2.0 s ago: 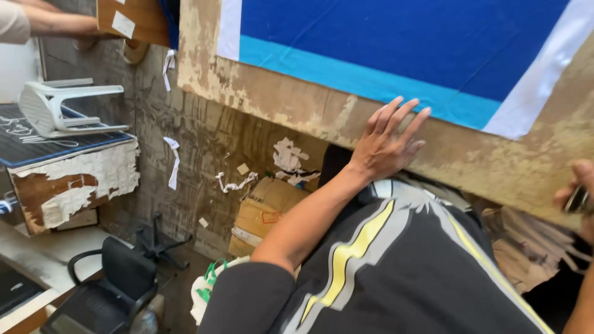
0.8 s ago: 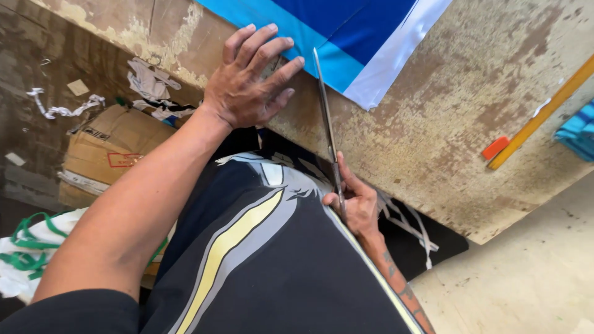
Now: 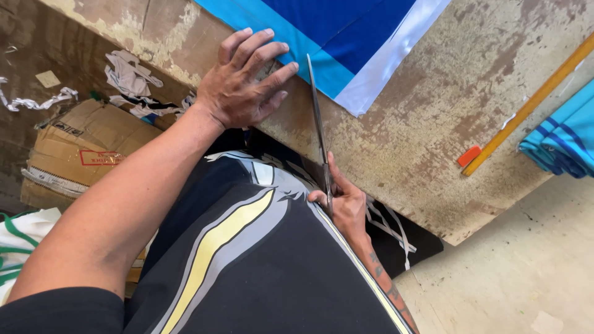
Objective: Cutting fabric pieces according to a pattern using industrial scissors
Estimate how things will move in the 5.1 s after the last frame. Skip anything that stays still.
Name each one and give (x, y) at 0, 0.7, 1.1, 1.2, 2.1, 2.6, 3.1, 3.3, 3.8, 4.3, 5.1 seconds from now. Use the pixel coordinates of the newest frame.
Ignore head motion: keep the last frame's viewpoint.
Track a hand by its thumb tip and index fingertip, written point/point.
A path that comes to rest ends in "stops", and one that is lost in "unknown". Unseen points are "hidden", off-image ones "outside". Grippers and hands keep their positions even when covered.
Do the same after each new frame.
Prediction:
large metal scissors: (323, 156) (331, 186) (286, 185) (267, 180) (237, 106) (261, 92) (292, 73) (308, 62) (339, 101) (414, 96) (387, 86)
blue fabric sleeve piece with turquoise band: (325, 32) (325, 32) outside outside outside outside outside outside outside stops
left hand: (286, 91)/(297, 68) (299, 90)/(296, 64) (293, 63)/(284, 44) (291, 56)/(280, 46) (294, 37)/(309, 22) (290, 42)/(305, 27) (292, 33)/(303, 26) (291, 30)/(303, 24) (297, 70)/(314, 60) (326, 16)/(337, 7) (311, 52)/(317, 12)
right hand: (309, 195)/(332, 157) (326, 234)/(341, 192) (269, 230)/(288, 200) (244, 222)/(267, 194) (185, 111)/(240, 117) (205, 95)/(257, 104) (239, 71)/(280, 86) (257, 58)/(296, 72) (316, 142)/(341, 122) (431, 141)/(419, 105) (383, 137)/(392, 96)

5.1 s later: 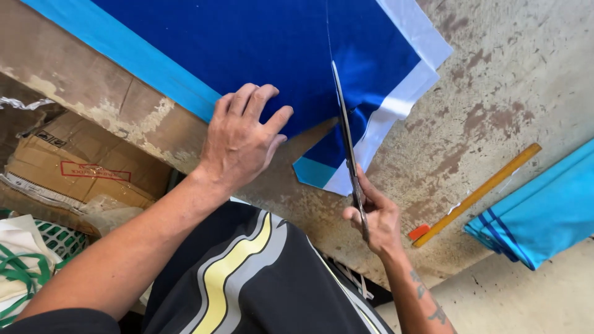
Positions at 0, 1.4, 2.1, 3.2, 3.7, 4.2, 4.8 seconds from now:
large metal scissors: (352, 162) (356, 99) (373, 73) (384, 20) outside outside outside
left hand: (281, 134)/(285, 109) (281, 135)/(286, 111) (269, 122)/(289, 109) (269, 128)/(290, 111) (237, 27)/(254, 0) (231, 39)/outside (232, 31)/outside
right hand: (342, 212)/(357, 170) (349, 153)/(363, 117) (382, 133)/(382, 90) (390, 83)/(395, 28) (411, 56)/outside outside outside

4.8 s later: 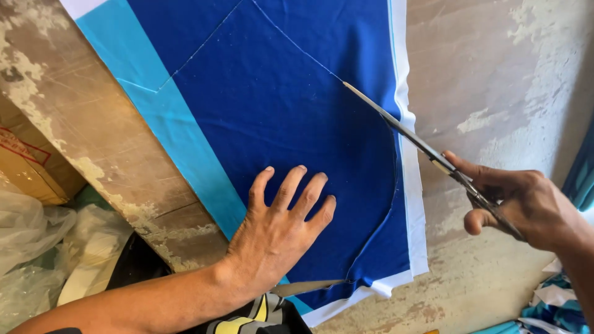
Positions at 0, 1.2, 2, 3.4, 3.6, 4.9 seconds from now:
large metal scissors: (438, 162) (396, 135) (363, 128) (171, 265) outside outside
left hand: (306, 213)/(331, 200) (308, 214)/(329, 198) (221, 168)/(239, 140) outside outside outside
right hand: (462, 222)/(453, 163) (408, 211)/(414, 124) (372, 210)/(382, 132) outside/(144, 333) outside/(18, 273) outside

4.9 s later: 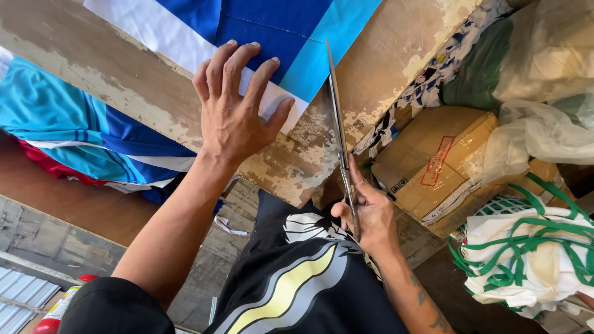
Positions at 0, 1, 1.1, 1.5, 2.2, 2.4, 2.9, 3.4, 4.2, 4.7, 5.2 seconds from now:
large metal scissors: (343, 162) (371, 172) (394, 154) (441, 77) (401, 80) (392, 79) (361, 69) (396, 46) (387, 3) (316, 57) outside
blue fabric sleeve piece with turquoise band: (292, 19) (292, 19) (292, 19) outside outside stops
blue and white fabric offcut: hidden hidden hidden hidden hidden hidden hidden (167, 1) outside outside outside
left hand: (293, 94)/(275, 63) (292, 94)/(276, 65) (305, 98)/(288, 75) (301, 83)/(299, 80) (313, 72)/(299, 66) (300, 73)/(202, 23) (301, 83)/(178, 39) (229, 70)/outside (131, 43)/(146, 12) (129, 31)/(139, 3) outside
right hand: (335, 204)/(352, 167) (388, 221)/(382, 177) (423, 206)/(404, 163) (505, 91)/(448, 68) (454, 105)/(415, 69) (437, 99)/(399, 59) (384, 93)/(355, 49) (471, 74)/outside outside (347, 84)/(319, 40) outside

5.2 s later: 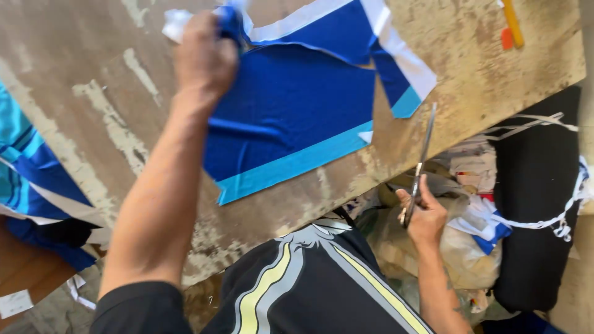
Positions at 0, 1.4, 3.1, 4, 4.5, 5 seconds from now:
large metal scissors: (420, 172) (464, 73) stops
blue fabric sleeve piece with turquoise band: (292, 116) (283, 117) outside stops
rectangular blue fabric panel with white border: hidden hidden hidden (324, 113) (298, 10) (250, 25)
left hand: (222, 45)/(228, 27) (228, 166)/(223, 175) (238, 67)/(202, 41) (361, 102)/(328, 109) (65, 105)/(55, 78) (211, 157)/(173, 132)
right hand: (400, 191)/(423, 173) (344, 116)/(355, 114) outside (381, 119)/(370, 100) outside (359, 76)/(364, 43)

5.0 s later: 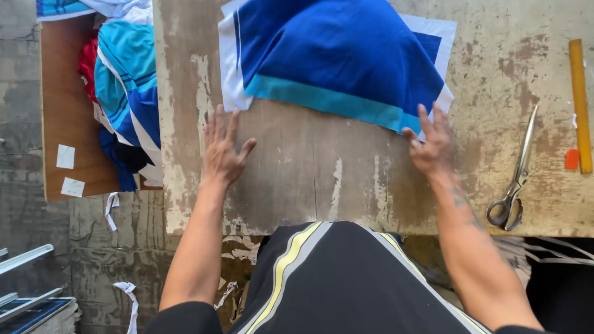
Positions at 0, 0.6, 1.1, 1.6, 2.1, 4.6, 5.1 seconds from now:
rectangular blue fabric panel with white border: (336, 60) (334, 85) (317, 156) (328, 166) stops
rectangular blue fabric panel with white border: hidden hidden hidden hidden outside (339, 80) (324, 113)
left hand: (254, 139)/(237, 109) (236, 143)/(222, 120) (238, 146)/(214, 122) (264, 52)/(241, 24) (298, 17)/outside (126, 99)/(113, 106) (216, 162)/(218, 166)
right hand: (404, 130)/(420, 106) (416, 159)/(429, 130) (380, 139)/(403, 107) (446, 58)/(483, 31) outside (579, 86)/(546, 93) (438, 131)/(457, 119)

